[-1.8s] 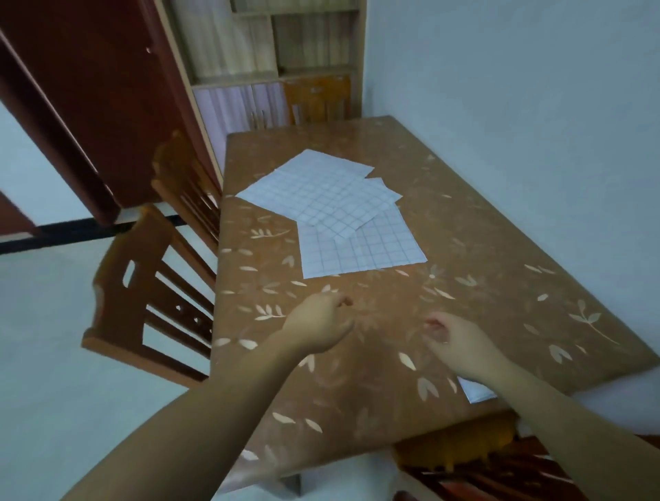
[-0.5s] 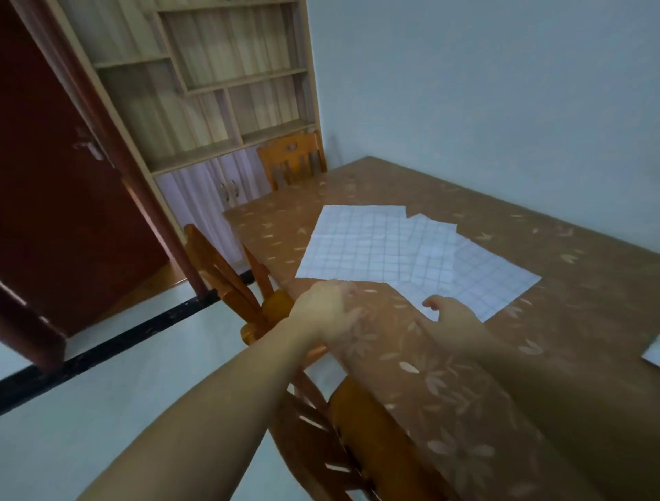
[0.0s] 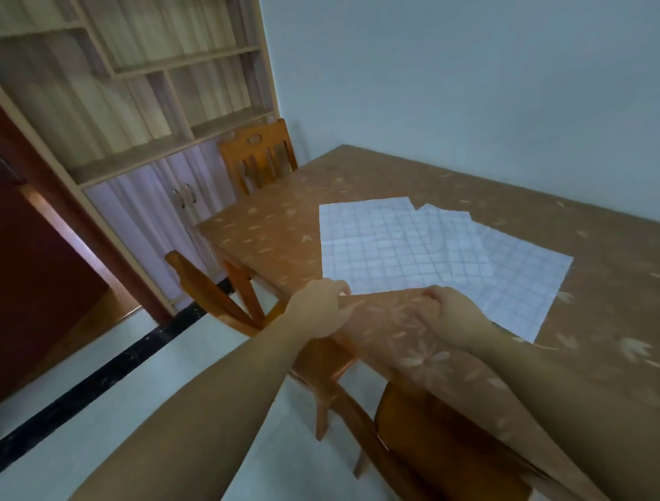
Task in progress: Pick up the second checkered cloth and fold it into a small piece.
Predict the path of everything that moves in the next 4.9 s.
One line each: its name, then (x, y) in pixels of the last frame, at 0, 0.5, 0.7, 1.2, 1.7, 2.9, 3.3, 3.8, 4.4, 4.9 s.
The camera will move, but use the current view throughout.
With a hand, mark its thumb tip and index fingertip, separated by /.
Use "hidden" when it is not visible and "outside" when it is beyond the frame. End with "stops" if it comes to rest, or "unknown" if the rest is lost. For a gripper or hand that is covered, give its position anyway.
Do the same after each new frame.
white checkered cloth: (376, 244) (376, 244) (373, 244) (375, 248) (384, 285) (353, 285) (334, 261) (427, 288) outside (644, 431)
left hand: (355, 303)/(349, 291) (339, 277)/(340, 268) (353, 277)/(352, 261) (358, 278)/(359, 266) (355, 276)/(356, 263) (350, 236)/(353, 242) (310, 213)/(316, 217) (366, 231)/(361, 227) outside outside
right hand: (418, 303)/(422, 299) (384, 282)/(393, 277) (380, 279)/(393, 269) (375, 281)/(382, 274) (374, 312)/(380, 317) (359, 249)/(363, 253) (376, 251)/(382, 266) (514, 224)/(515, 232) outside outside

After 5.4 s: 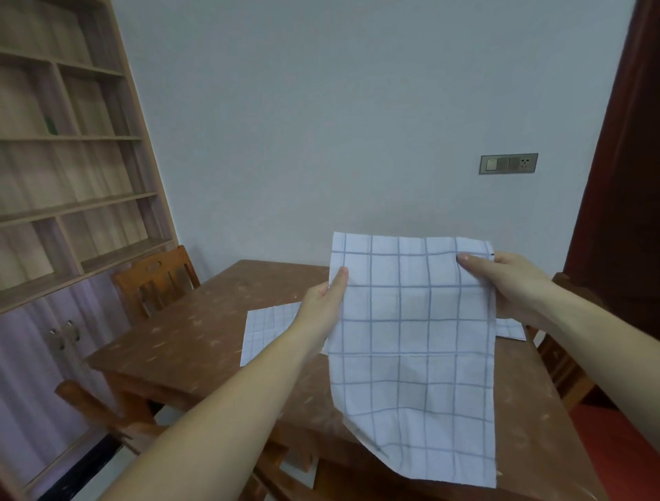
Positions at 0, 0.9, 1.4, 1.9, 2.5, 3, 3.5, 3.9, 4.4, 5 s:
white checkered cloth: (415, 353) (439, 368) (430, 367) (400, 318) (394, 315) (393, 323) (405, 359) (402, 356) (403, 362) (395, 353)
left hand: (353, 263)/(357, 295) (359, 314)/(368, 318) (371, 322)/(376, 331) (356, 302)/(357, 303) (354, 304)/(359, 306) (351, 305)/(355, 306) (373, 300)/(375, 312) (397, 317)/(392, 330) (353, 301)/(361, 308) (382, 288)/(372, 309)
right hand: (457, 257)/(448, 268) (457, 304)/(451, 309) (463, 296)/(472, 295) (391, 356)/(417, 360) (422, 330)/(436, 354) (424, 318)/(426, 330) (446, 288)/(443, 300) (436, 317)/(430, 323) (447, 313)/(447, 294) (428, 343)/(433, 324)

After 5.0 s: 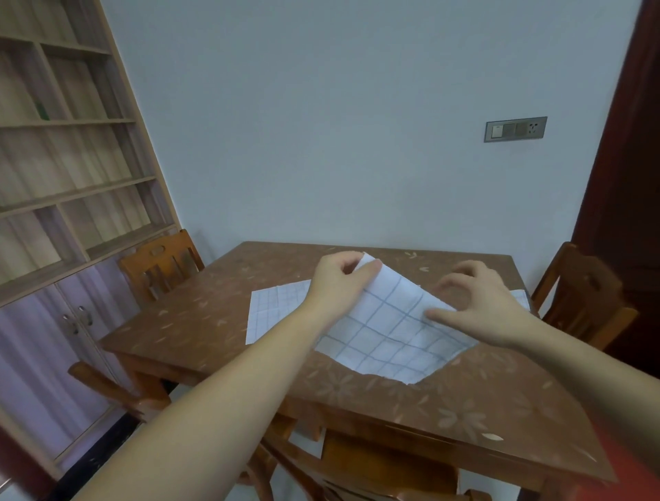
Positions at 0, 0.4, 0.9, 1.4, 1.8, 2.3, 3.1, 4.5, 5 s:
white checkered cloth: (392, 325) (410, 352) (403, 337) (382, 324) (386, 325) (384, 329) (386, 328) (398, 310) (404, 311)
left hand: (377, 260)/(367, 282) (400, 285)/(379, 252) (376, 296)/(368, 298) (365, 260)/(365, 248) (365, 251)/(369, 257) (378, 260)/(378, 254) (377, 251)/(378, 239) (371, 272)/(373, 273) (365, 272)/(370, 275)
right hand: (426, 315)/(431, 296) (395, 288)/(400, 302) (417, 270)/(408, 276) (421, 266)/(420, 273) (422, 263)/(416, 245) (393, 262)/(396, 263) (402, 261)/(416, 279) (432, 290)/(422, 292) (445, 276)/(443, 257)

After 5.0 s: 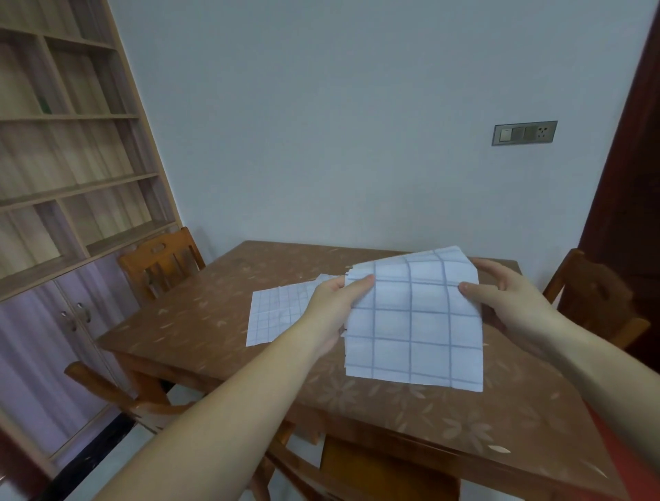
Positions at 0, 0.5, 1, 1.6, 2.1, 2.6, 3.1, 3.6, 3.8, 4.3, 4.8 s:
white checkered cloth: (415, 320) (425, 324) (406, 318) (400, 333) (412, 318) (403, 303) (404, 298) (400, 317) (424, 354) (424, 353) (398, 326)
left hand: (375, 279)/(379, 282) (370, 294)/(364, 290) (364, 303)/(367, 298) (401, 297)/(401, 304) (395, 297)/(396, 307) (380, 285)/(371, 316) (362, 299)/(378, 288) (379, 300)/(387, 303) (404, 315)/(415, 318) (401, 306)/(394, 332) (372, 285)/(376, 312)
right hand: (458, 285)/(456, 264) (468, 272)/(466, 266) (463, 298)/(456, 297) (422, 292)/(429, 300) (445, 241)/(441, 267) (414, 295)/(402, 308) (432, 298)/(410, 294) (444, 299)/(417, 299) (416, 292)/(417, 313) (410, 289)/(438, 320) (405, 300)/(427, 329)

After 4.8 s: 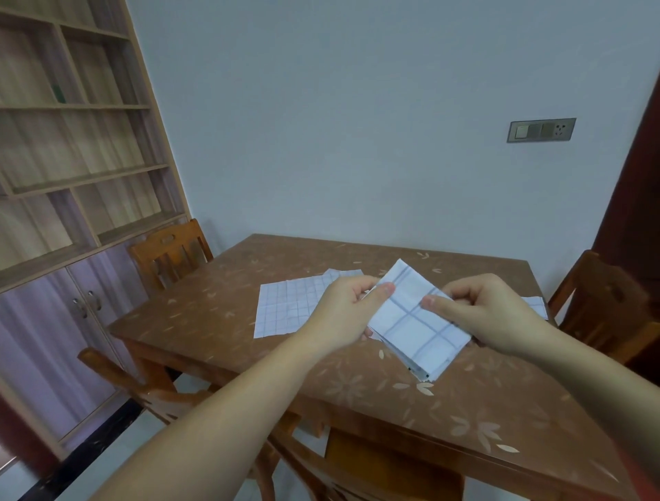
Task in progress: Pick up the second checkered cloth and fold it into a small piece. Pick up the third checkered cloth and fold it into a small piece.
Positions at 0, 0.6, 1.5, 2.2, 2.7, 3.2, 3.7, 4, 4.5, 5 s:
white checkered cloth: (418, 320) (381, 291) (358, 320) (397, 367) (397, 394) (380, 383) stops
white checkered cloth: (294, 302) (294, 302) (294, 302) (294, 302) (294, 302) (294, 302) (294, 302) (294, 302) (305, 289) (298, 293)
left hand: (389, 279)/(394, 306) (354, 270)/(346, 299) (347, 330)/(338, 354) (384, 379)/(380, 394) (378, 404)/(373, 421) (312, 338)/(310, 343) (229, 296)/(235, 290) (245, 296)/(250, 289) (286, 309)/(281, 296) (283, 313)/(281, 303)
right hand: (423, 295)/(445, 325) (394, 305)/(402, 327) (359, 351)/(357, 353) (412, 390)/(408, 394) (416, 418)/(418, 416) (346, 351)/(351, 355) (273, 307)/(284, 311) (291, 304)/(305, 302) (299, 314)/(323, 305) (304, 315)/(303, 315)

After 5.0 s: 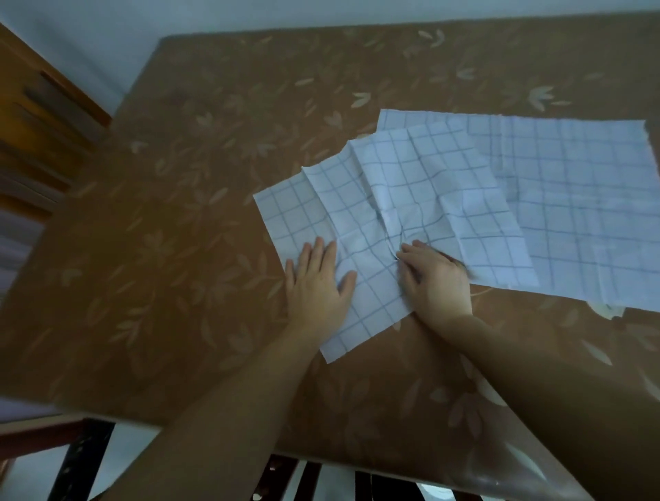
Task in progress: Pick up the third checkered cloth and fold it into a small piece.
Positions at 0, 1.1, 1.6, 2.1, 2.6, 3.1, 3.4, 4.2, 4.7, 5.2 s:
white checkered cloth: (392, 227) outside hidden hidden hidden hidden hidden hidden hidden hidden
left hand: (350, 268)/(330, 237) outside unknown

